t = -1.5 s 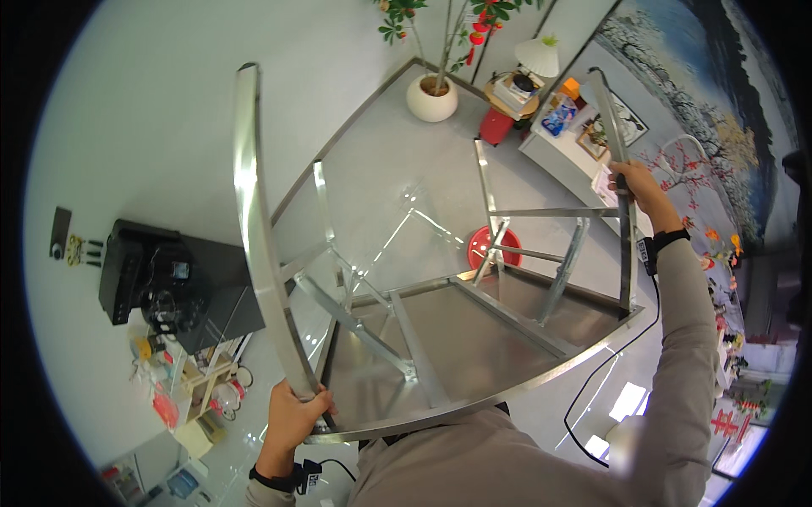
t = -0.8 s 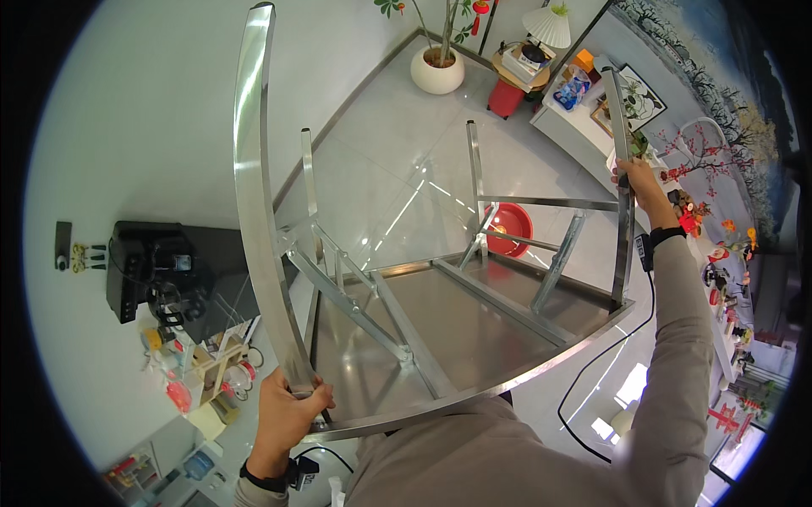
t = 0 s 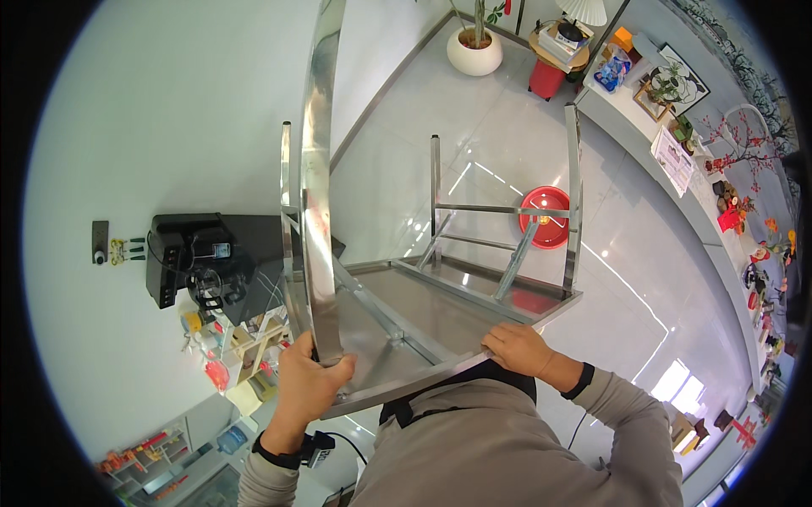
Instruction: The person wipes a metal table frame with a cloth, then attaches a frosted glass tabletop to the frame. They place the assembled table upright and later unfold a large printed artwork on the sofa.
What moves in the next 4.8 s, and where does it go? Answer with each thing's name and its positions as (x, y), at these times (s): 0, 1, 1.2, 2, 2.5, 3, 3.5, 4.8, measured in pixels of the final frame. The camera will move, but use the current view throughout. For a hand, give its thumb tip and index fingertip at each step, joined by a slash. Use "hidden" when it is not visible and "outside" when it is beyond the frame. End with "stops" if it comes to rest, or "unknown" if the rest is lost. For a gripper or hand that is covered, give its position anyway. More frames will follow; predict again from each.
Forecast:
stainless steel folding table: (419, 317) (399, 287) (398, 279) (437, 255) (394, 229) (384, 228) (385, 210) (414, 172)
left hand: (347, 359)/(336, 354) (314, 283)/(317, 286) (316, 277)/(320, 281) (356, 309)/(360, 304) (345, 276)/(353, 275) (337, 256)/(351, 263) (363, 267)/(363, 266) (346, 267)/(361, 273)
right hand: (488, 353)/(489, 345) (443, 299)/(470, 269) (440, 294)/(464, 262) (457, 254)/(473, 222) (437, 209)/(446, 180) (396, 177)/(408, 153) (380, 152)/(386, 130) (525, 89)/(533, 101)

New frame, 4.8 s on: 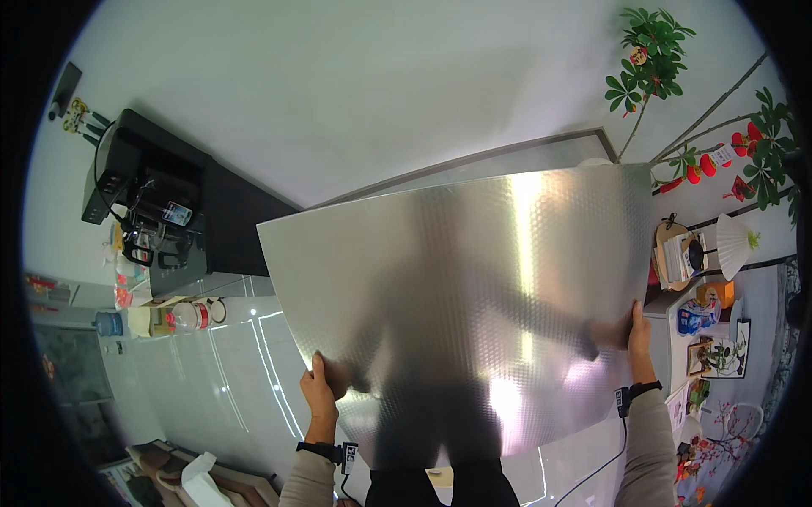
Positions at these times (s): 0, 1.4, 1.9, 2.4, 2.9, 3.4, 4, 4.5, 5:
stainless steel folding table: (469, 311) (448, 276) (447, 271) (446, 273) (445, 279) (441, 286) (438, 284) (436, 265) (431, 258)
left hand: (313, 355)/(327, 366) (320, 285)/(322, 310) (320, 279)/(321, 306) (326, 284)/(315, 303) (328, 282)/(314, 300) (343, 317)/(347, 333) (340, 314)/(340, 325) (345, 309)/(346, 325) (343, 309)/(346, 322)
right hand: (638, 303)/(627, 311) (588, 217)/(596, 233) (586, 215)/(596, 228) (584, 215)/(596, 226) (588, 215)/(600, 223) (615, 232)/(618, 238) (618, 227)/(627, 225) (611, 223)/(619, 208) (604, 222)/(614, 211)

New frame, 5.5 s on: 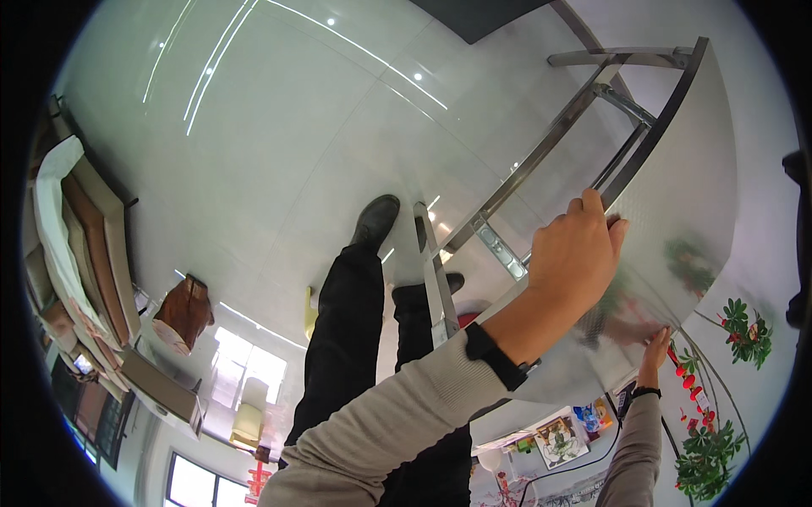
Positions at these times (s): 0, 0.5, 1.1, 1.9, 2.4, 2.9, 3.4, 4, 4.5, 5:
stainless steel folding table: (653, 247) (649, 250) (586, 300) (586, 300) (586, 300) (586, 300) (586, 300) (578, 306) (599, 293) (620, 291)
left hand: (622, 224)/(589, 220) (579, 243)/(554, 227) (381, 250)/(375, 245) (393, 217)/(398, 233) (424, 208)/(424, 219) (414, 229)/(409, 214) (377, 195)/(375, 181) (380, 199)/(384, 192) (416, 207)/(423, 212) (418, 200)/(430, 205)
right hand: (663, 330)/(666, 325) (667, 329)/(668, 326) (666, 327)/(672, 322) (402, 372)/(404, 361) (418, 343)/(421, 325) (426, 326)/(455, 297) (435, 296)/(468, 272) (450, 302)/(460, 296) (475, 322)/(490, 314) (459, 335)/(489, 320)

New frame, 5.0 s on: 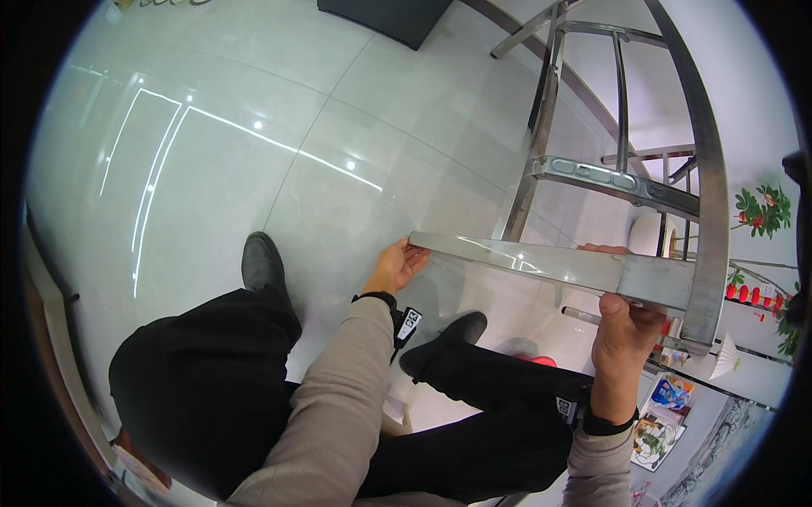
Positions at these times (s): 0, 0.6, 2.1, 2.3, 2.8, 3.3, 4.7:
stainless steel folding table: (679, 196) (683, 194) (657, 195) (659, 193) (654, 197) (624, 239) (557, 185)
left hand: (404, 236)/(419, 240) (405, 236)/(417, 242) (396, 242)/(405, 250) (399, 238)/(398, 237) (412, 246)/(408, 225) (411, 234)/(409, 212) (402, 223)/(394, 212)
right hand: (592, 299)/(615, 255) (594, 302)/(613, 255) (534, 294)/(556, 255) (535, 293)/(553, 256) (534, 294)/(553, 255) (559, 322)/(572, 289) (640, 329)/(640, 328)

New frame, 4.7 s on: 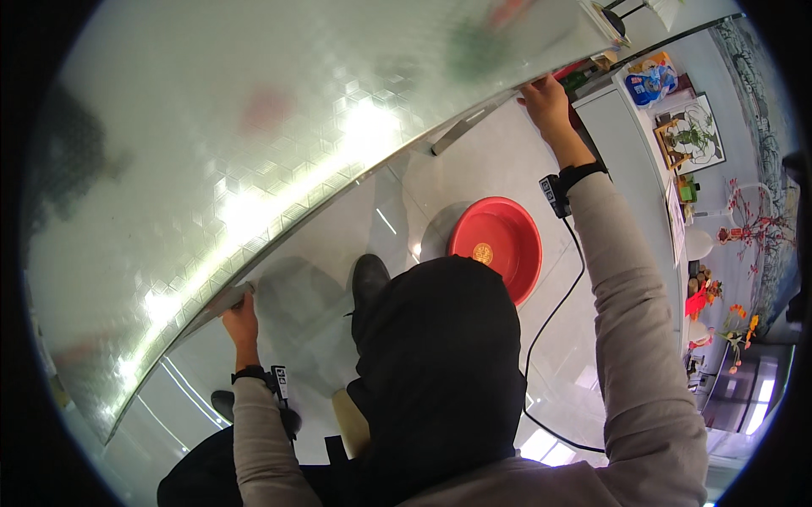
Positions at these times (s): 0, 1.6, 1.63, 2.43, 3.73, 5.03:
stainless steel folding table: (254, 127) (238, 212) stops
right hand: (516, 78)/(519, 75) (532, 77)/(530, 80) (533, 77)/(530, 81) (529, 76)/(530, 74) stops

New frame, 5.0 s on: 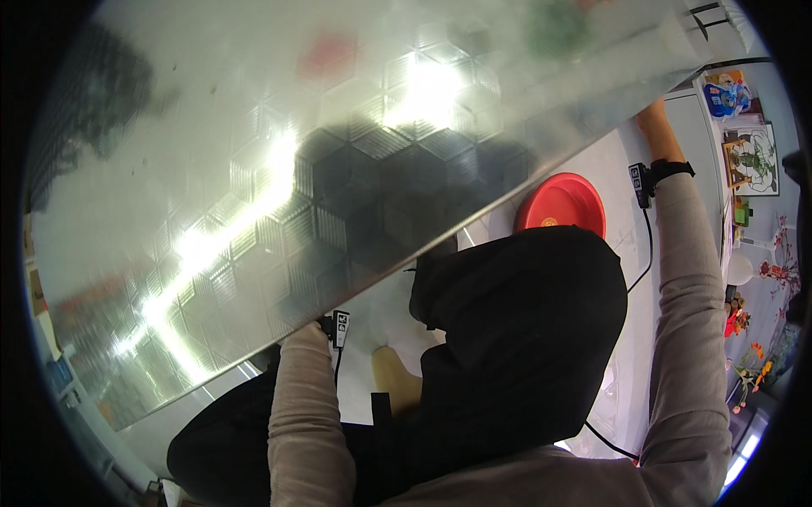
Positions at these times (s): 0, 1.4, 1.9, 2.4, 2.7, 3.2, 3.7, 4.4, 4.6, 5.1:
stainless steel folding table: (298, 146) (301, 140) (301, 140) (299, 139) (299, 139) (302, 103) (320, 73) outside outside outside
left hand: (303, 229)/(293, 226) (301, 230)/(293, 227) (300, 230)/(290, 226) (301, 229)/(290, 228) (300, 231)/(287, 228) (305, 235)/(279, 225) (304, 233)/(292, 229) (316, 230)/(294, 223) (308, 239)/(291, 230) (132, 247)/(127, 252)
right hand: (621, 58)/(620, 53) (621, 59)/(622, 57) (624, 58)/(625, 55) (624, 58)/(625, 56) (621, 57)/(623, 55) (616, 60)/(621, 55) (613, 61)/(617, 60) (609, 72)/(621, 61) (658, 99)/(658, 91) outside

